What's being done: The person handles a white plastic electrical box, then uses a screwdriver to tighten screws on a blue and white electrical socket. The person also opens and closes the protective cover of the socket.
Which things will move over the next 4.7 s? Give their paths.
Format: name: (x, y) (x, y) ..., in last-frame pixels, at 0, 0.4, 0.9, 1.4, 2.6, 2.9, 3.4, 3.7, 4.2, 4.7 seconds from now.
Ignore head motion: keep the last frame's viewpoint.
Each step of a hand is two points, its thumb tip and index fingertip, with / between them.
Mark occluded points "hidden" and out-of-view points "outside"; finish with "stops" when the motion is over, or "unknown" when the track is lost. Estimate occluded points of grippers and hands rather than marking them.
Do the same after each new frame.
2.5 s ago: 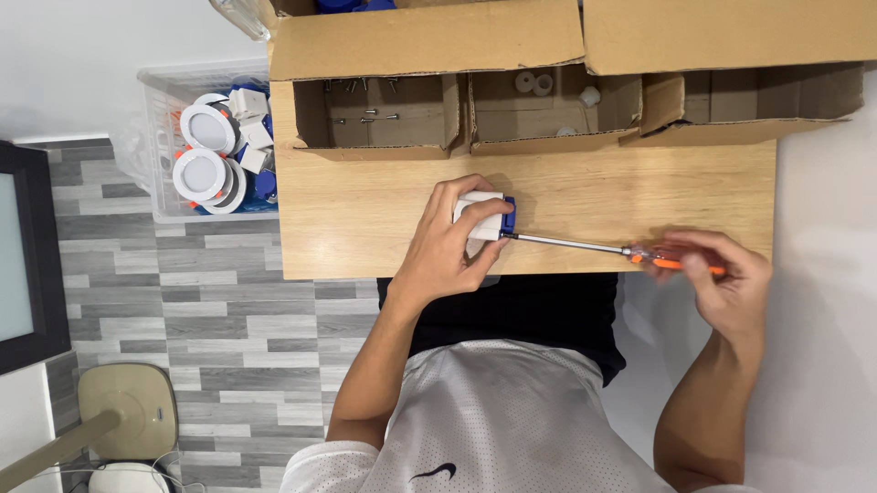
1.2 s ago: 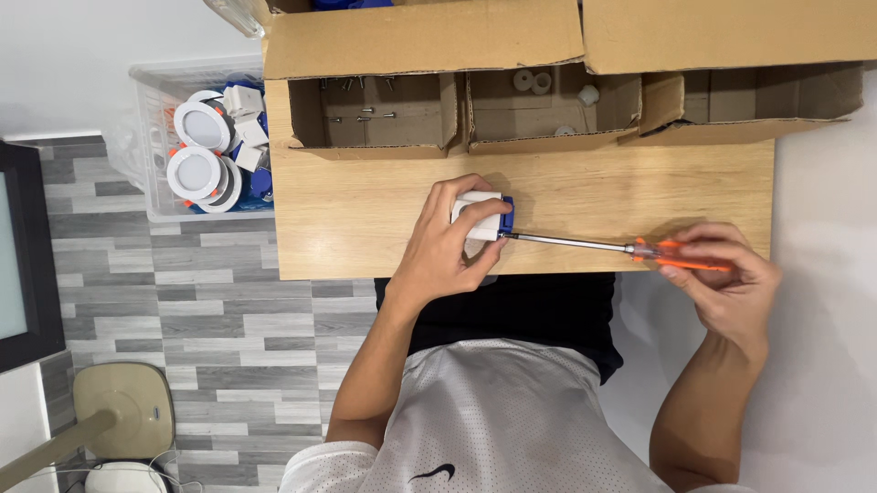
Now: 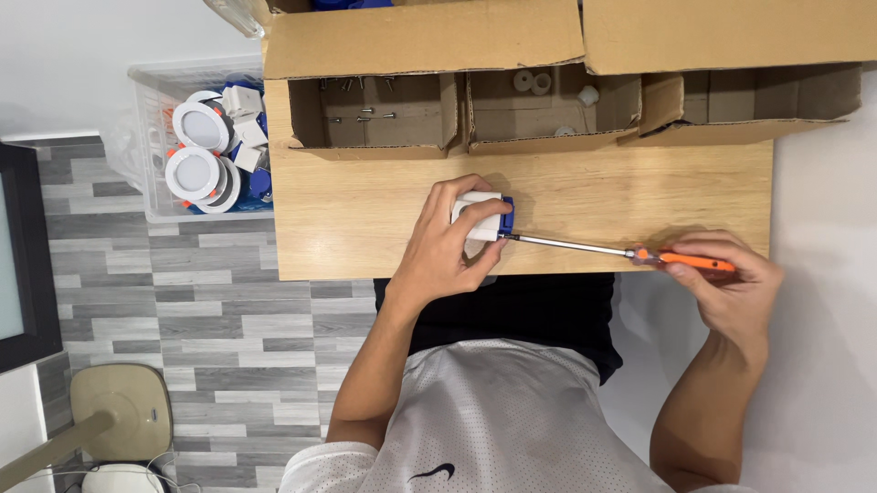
orange-handled screwdriver: (633, 253) (632, 255) (635, 252) (635, 254) (640, 256) (647, 259) (649, 256) (654, 229) (645, 220) (646, 220)
small metal screw: (504, 236) (504, 236) (504, 236) (503, 237) (504, 238) (527, 247) (520, 229) (516, 217) (509, 197) (431, 136)
left hand: (502, 235)/(505, 206) (503, 235)/(505, 206) (504, 235)/(505, 207) (504, 235)/(505, 207) (506, 239)/(506, 206) (521, 258)/(527, 249) (544, 254)/(535, 221) (557, 249)/(541, 211) (530, 211)/(517, 174) (440, 142)/(437, 128)
right hand: (667, 263)/(681, 246) (697, 244)/(670, 248) (669, 269)/(690, 250) (677, 260)/(680, 247) (673, 278)/(691, 268) (683, 280)/(702, 274) (684, 279)/(708, 274) (687, 254)/(712, 252) (684, 245)/(709, 243) (683, 247)/(710, 245)

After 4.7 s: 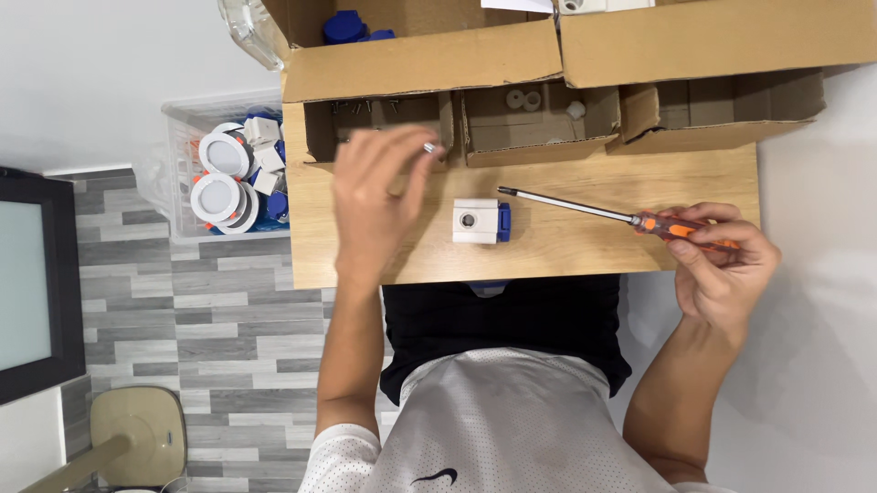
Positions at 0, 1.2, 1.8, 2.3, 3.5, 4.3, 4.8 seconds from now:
orange-handled screwdriver: (634, 220) (655, 237) (645, 249) (642, 249) (627, 268) stops
left hand: (438, 152)/(434, 139) (519, 252)/(510, 211) (516, 245)/(518, 217) (516, 247)/(519, 217) (517, 252)/(517, 223) stops
right hand: (671, 244)/(696, 241) (720, 238)/(725, 231) (708, 248)/(713, 241) (703, 245)/(700, 241) (672, 277)/(660, 263) (676, 300)/(664, 255) (665, 285)/(677, 271)

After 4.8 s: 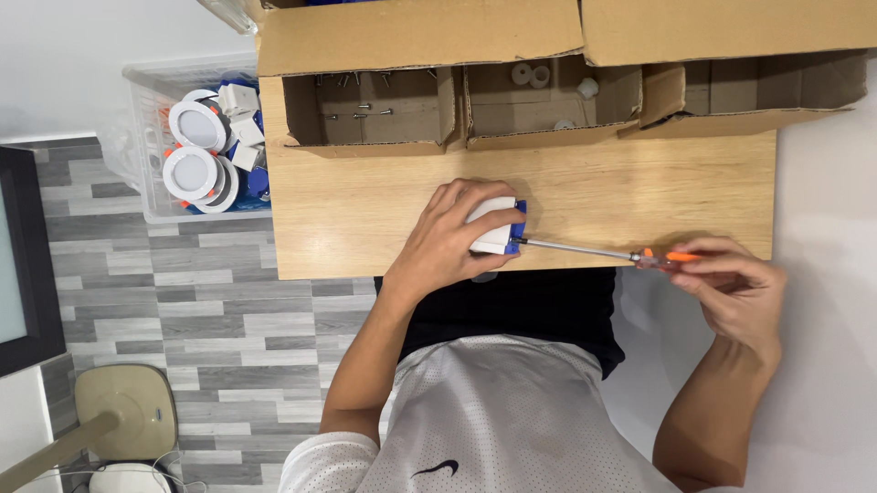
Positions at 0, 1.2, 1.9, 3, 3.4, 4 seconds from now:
right hand: (673, 281)/(687, 267) (680, 264)/(683, 252) (674, 263)/(679, 252) (693, 247)/(676, 252) (676, 278)/(695, 265) (682, 266)/(686, 252)

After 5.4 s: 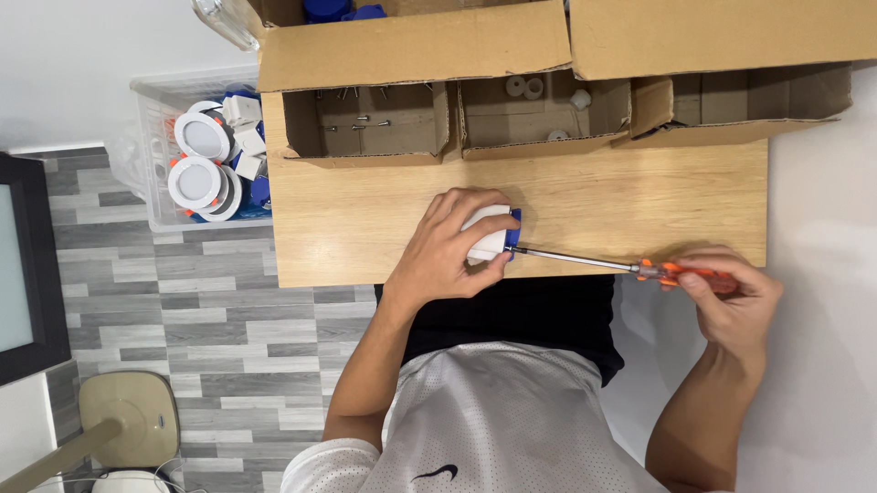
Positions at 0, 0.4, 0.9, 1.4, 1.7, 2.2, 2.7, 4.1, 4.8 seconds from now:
orange-handled screwdriver: (636, 268) (633, 266) (638, 265) (652, 269) (661, 270) (671, 264) (689, 262) (646, 263) (640, 269)
small metal screw: (508, 249) (508, 248) (509, 249) (519, 253) (471, 205) (374, 108) (386, 130) stops
left hand: (509, 251)/(514, 226) (509, 252)/(515, 227) (508, 252)/(514, 225) (520, 256)/(522, 247) (496, 240)/(495, 239) (381, 109)/(371, 125) (520, 262)/(505, 197) (524, 255)/(517, 237) (521, 255)/(529, 237)
right hand: (681, 274)/(682, 263) (689, 267)/(674, 250) (676, 286)/(695, 276) (696, 291)/(718, 286) (705, 292)/(729, 289) (716, 292)/(739, 284) (744, 295)/(757, 277) (721, 270)/(720, 262) (698, 270)/(683, 267)

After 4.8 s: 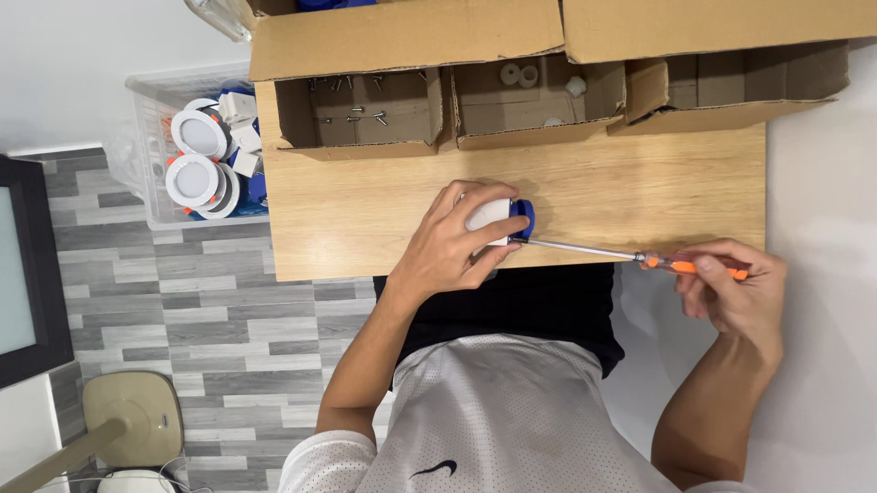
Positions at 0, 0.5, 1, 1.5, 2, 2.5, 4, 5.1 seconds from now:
right hand: (697, 256)/(682, 254) (675, 271)/(695, 252) (688, 260)/(690, 246) (697, 240)/(677, 245) (680, 273)/(699, 255) (687, 259)/(689, 249) (688, 263)/(693, 248) (690, 250)/(681, 247)

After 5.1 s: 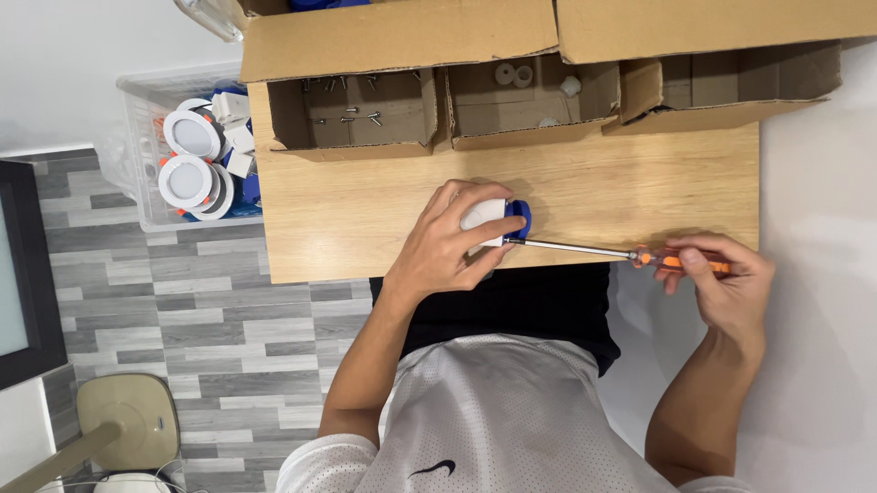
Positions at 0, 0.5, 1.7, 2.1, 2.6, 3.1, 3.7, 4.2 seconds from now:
orange-handled screwdriver: (632, 255) (634, 250) (638, 252) (634, 255) (637, 253) (636, 256) (642, 254) (655, 260)
left hand: (513, 240)/(521, 224) (513, 240)/(521, 224) (509, 237)/(522, 224) (506, 236)/(521, 225) (509, 238)/(523, 225) (502, 238)/(523, 224) (508, 237)/(519, 224) (515, 244)/(513, 243)
right hand: (684, 249)/(675, 246) (685, 276)/(681, 241) (678, 270)/(696, 254) (691, 246)/(681, 245) (672, 274)/(696, 250) (682, 268)/(685, 250) (678, 276)/(698, 269) (689, 282)/(714, 281)

